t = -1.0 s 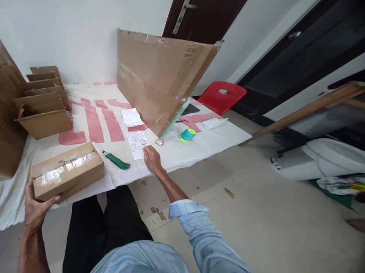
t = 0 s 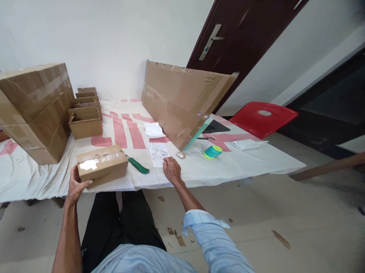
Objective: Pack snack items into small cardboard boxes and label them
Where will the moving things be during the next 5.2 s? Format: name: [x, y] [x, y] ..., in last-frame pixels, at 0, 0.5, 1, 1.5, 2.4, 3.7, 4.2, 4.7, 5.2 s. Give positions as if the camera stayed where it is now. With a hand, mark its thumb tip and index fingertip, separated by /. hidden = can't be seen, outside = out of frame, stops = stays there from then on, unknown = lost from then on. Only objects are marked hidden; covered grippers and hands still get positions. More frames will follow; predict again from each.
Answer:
small taped cardboard box: [102, 165] [105, 168] [109, 172] [109, 173] [109, 176] [109, 176] [106, 175] stops
green utility knife: [137, 165] [137, 165] [137, 165] [142, 170] [109, 161] [96, 161] [123, 150] [139, 160] [136, 169]
left hand: [92, 179]/[80, 163] [94, 183]/[81, 164] [97, 188]/[83, 165] [98, 190]/[84, 169] [96, 189]/[87, 172] [96, 186]/[88, 171] [93, 186]/[86, 171] [92, 178]/[87, 163] [90, 179]/[86, 162]
right hand: [166, 162]/[161, 161] [166, 163]/[162, 162] [162, 163]/[160, 162] [140, 172]/[141, 172] [107, 162]/[111, 164] [99, 159]/[103, 161] [120, 153]/[128, 151] [140, 162]/[140, 162] [124, 159]/[123, 157]

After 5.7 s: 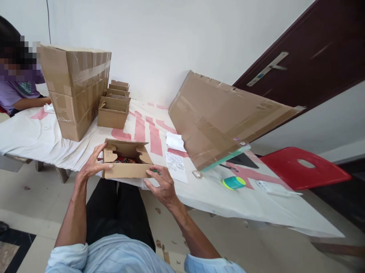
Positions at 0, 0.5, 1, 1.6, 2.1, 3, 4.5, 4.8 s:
small taped cardboard box: [126, 162] [127, 161] [127, 160] [124, 160] [125, 161] [108, 163] [124, 161] [125, 161]
left hand: [113, 165]/[108, 143] [113, 167]/[108, 143] [115, 161]/[110, 142] [94, 148]/[93, 137] [99, 154]/[98, 152] [90, 159]/[87, 144] [108, 161]/[103, 145] [108, 160]/[100, 148]
right hand: [147, 177]/[145, 174] [139, 159]/[143, 153] [152, 154]/[148, 150] [152, 158]/[151, 152] [147, 161]/[147, 152] [135, 162]/[142, 156] [152, 158]/[148, 154] [149, 158]/[144, 157]

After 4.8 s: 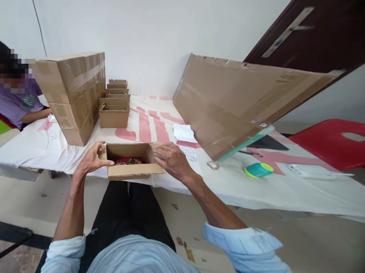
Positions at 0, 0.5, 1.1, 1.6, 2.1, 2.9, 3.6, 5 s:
red snack packet: [128, 161] [128, 161] [125, 169] [120, 168] [139, 132] [134, 122] [132, 134] [149, 83]
left hand: [113, 163]/[104, 151] [116, 179]/[111, 150] [120, 186]/[112, 154] [117, 184]/[111, 153] [112, 164]/[109, 137] [116, 118]/[117, 124] [115, 125]/[116, 136] [128, 97]/[124, 86]
right hand: [156, 156]/[151, 155] [147, 148]/[144, 146] [137, 171]/[133, 166] [135, 165]/[138, 170] [151, 122]/[156, 126] [140, 122]/[137, 126] [135, 131]/[136, 136] [153, 109]/[152, 101]

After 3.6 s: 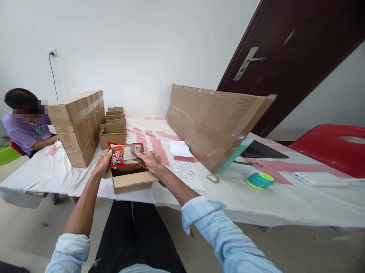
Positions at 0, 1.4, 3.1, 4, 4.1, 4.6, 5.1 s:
small taped cardboard box: [133, 178] [133, 178] [131, 163] [116, 146] [116, 146] [115, 144] [116, 140]
green utility knife: [164, 181] [164, 181] [164, 181] [164, 181] [164, 181] [159, 175] [159, 175]
red snack packet: [126, 155] [130, 121] hidden hidden hidden hidden hidden
left hand: [115, 147]/[116, 157] [120, 127]/[117, 119] unknown
right hand: [132, 151]/[135, 156] [143, 133]/[142, 127] [141, 150]/[146, 155] [130, 131]/[132, 135] [135, 132]/[135, 136] [158, 177]/[156, 172] [160, 178]/[157, 171]

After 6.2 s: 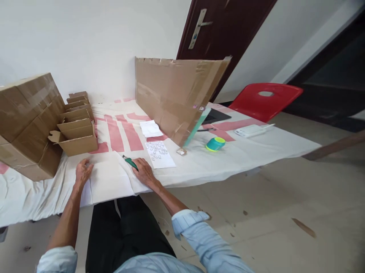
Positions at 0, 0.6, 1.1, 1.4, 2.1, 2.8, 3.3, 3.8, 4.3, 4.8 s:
green utility knife: [131, 163] [131, 167] [130, 165] [131, 164] [142, 164] [136, 169] [132, 173] stops
left hand: [92, 164]/[91, 161] [97, 181]/[97, 176] [95, 179]/[97, 176] [96, 180]/[97, 177] [141, 162]/[143, 159] [141, 171]/[137, 172] [142, 157]/[143, 156] [145, 156]/[145, 158] [144, 156]/[145, 158] [141, 158]/[146, 158]
right hand: [134, 167]/[130, 163] [134, 169]/[130, 164] [133, 168]/[130, 163] [133, 166]/[131, 162] [164, 169]/[160, 168] [169, 174]/[165, 173] [167, 173]/[163, 174] [166, 171]/[161, 172] stops

